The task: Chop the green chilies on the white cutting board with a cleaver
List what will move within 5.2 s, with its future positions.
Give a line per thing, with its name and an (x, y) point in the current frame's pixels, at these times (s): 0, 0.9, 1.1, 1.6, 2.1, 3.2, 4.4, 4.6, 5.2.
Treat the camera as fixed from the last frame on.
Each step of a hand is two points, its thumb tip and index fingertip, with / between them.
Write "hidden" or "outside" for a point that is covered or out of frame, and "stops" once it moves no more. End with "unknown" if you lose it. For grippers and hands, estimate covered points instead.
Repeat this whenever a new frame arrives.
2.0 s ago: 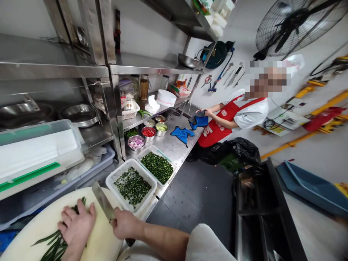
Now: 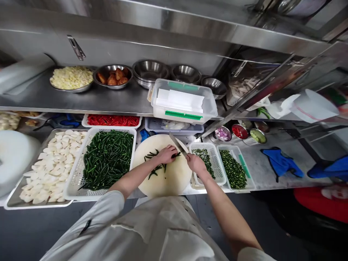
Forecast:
steel cleaver: (180, 147) (176, 146) (175, 145) (173, 146) (170, 145) (167, 146) (176, 151) (173, 148) (170, 147)
left hand: (175, 158)/(176, 155) (174, 158)/(176, 156) (174, 158)/(175, 157) (172, 160)/(174, 158) (171, 161)/(173, 159) (168, 158)/(169, 158) (172, 165)/(173, 155) (172, 165)/(172, 161) (170, 165)/(171, 161)
right hand: (186, 156)/(187, 158) (181, 154)/(182, 157) (181, 155)/(182, 157) (178, 155)/(179, 157) (176, 156)/(177, 157) (173, 157)/(174, 158) (182, 162)/(182, 164) (179, 160)/(180, 162) (177, 158)/(177, 159)

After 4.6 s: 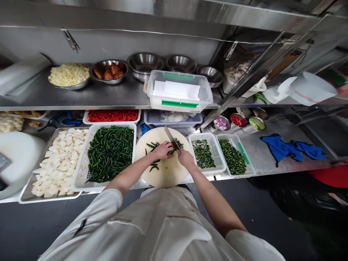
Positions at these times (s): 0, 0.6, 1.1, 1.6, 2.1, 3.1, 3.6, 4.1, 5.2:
steel cleaver: (173, 141) (170, 139) (167, 140) (165, 141) (165, 142) (176, 145) (178, 145) (183, 150) (179, 151)
left hand: (172, 157)/(172, 153) (171, 156)/(171, 153) (170, 159)/(171, 153) (168, 159)/(169, 155) (166, 159)/(168, 156) (169, 156)/(166, 144) (166, 157)/(165, 148) (167, 143)/(167, 141) (169, 144)/(169, 143)
right hand: (179, 151)/(180, 153) (176, 150)/(177, 151) (174, 150)/(175, 152) (172, 151)/(174, 153) (171, 152)/(172, 154) (183, 156)/(183, 158) (184, 157)/(183, 158) (189, 164)/(186, 167) (188, 162)/(186, 165)

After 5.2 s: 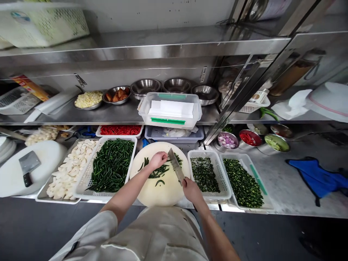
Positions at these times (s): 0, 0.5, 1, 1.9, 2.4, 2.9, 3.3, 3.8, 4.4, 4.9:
steel cleaver: (176, 167) (178, 167) (165, 153) (165, 152) (167, 157) (161, 156) (162, 157) (160, 159) (158, 158) (169, 159)
left hand: (166, 158)/(167, 158) (168, 165)/(169, 162) (168, 165)/(169, 164) (167, 171)/(168, 169) (165, 174)/(167, 170) (164, 175)/(166, 172) (163, 177)/(164, 173) (161, 176)/(163, 173) (159, 176)/(161, 174) (158, 177)/(155, 161)
right hand: (184, 181)/(183, 184) (184, 182)/(183, 186) (171, 164)/(172, 165) (167, 168)/(170, 167) (168, 170)/(169, 170) (167, 169)/(168, 170) (167, 169)/(170, 172) (165, 170)/(168, 173) (162, 170)/(165, 173) (175, 170)/(176, 172)

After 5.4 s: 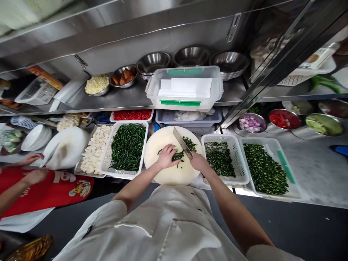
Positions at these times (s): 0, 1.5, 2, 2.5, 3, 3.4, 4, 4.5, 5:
steel cleaver: (182, 143) (177, 143) (179, 144) (182, 144) (182, 143) (176, 141) (174, 141) (172, 140) (171, 140)
left hand: (179, 160)/(178, 151) (180, 162)/(182, 159) (174, 153)/(175, 148) (180, 162)/(177, 148) (180, 158)/(180, 152) (179, 158)/(180, 155) (177, 159)/(178, 155) (174, 159)/(175, 155) (174, 160)/(174, 156)
right hand: (190, 156)/(190, 156) (183, 156)/(185, 157) (184, 154)/(185, 157) (189, 156)/(190, 157) (189, 155)/(189, 156) (184, 153)/(185, 154) (180, 153)/(183, 154) (178, 152)/(181, 154) (177, 152)/(178, 154)

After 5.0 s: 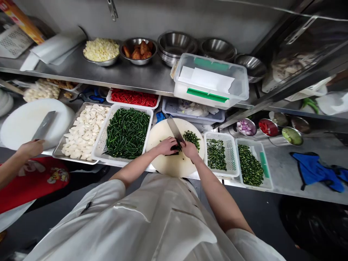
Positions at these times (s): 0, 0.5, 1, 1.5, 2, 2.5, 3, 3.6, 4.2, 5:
steel cleaver: (176, 131) (192, 139) (187, 143) (177, 137) (175, 136) (174, 132) (179, 138) (183, 137) (183, 138) (177, 137)
left hand: (178, 151)/(177, 147) (177, 144)/(177, 140) (178, 149)/(176, 145) (177, 149)/(177, 146) (176, 150)/(177, 148) (176, 151)/(177, 149) (174, 146)/(175, 139) (180, 153)/(178, 140) (183, 151)/(182, 146) (177, 154)/(179, 148)
right hand: (182, 143)/(181, 146) (195, 153)/(193, 156) (193, 155)/(192, 159) (184, 150)/(184, 151) (182, 148)/(183, 150) (180, 146)/(181, 148) (184, 148)/(185, 151) (191, 147)/(190, 149) (190, 149)/(190, 151) (185, 148)/(186, 150)

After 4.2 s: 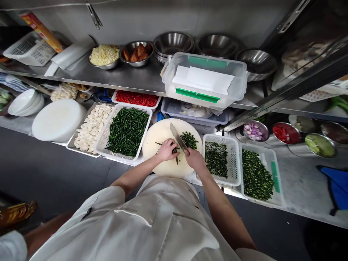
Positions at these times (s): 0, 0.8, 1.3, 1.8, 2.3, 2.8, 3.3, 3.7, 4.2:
steel cleaver: (179, 139) (173, 137) (172, 137) (175, 137) (175, 137) (171, 138) (176, 142) (172, 138) (171, 136)
left hand: (179, 153)/(178, 148) (173, 155)/(175, 149) (172, 154)/(174, 149) (171, 151)/(173, 148) (172, 151)/(172, 148) (172, 150)/(174, 148) (169, 153)/(171, 149) stops
right hand: (186, 151)/(186, 153) (180, 150)/(182, 152) (179, 150)/(180, 151) (179, 152)/(181, 153) (179, 155)/(181, 156) (178, 155)/(178, 155) (181, 155)/(181, 158) (177, 150)/(178, 152) (176, 149)/(177, 152)

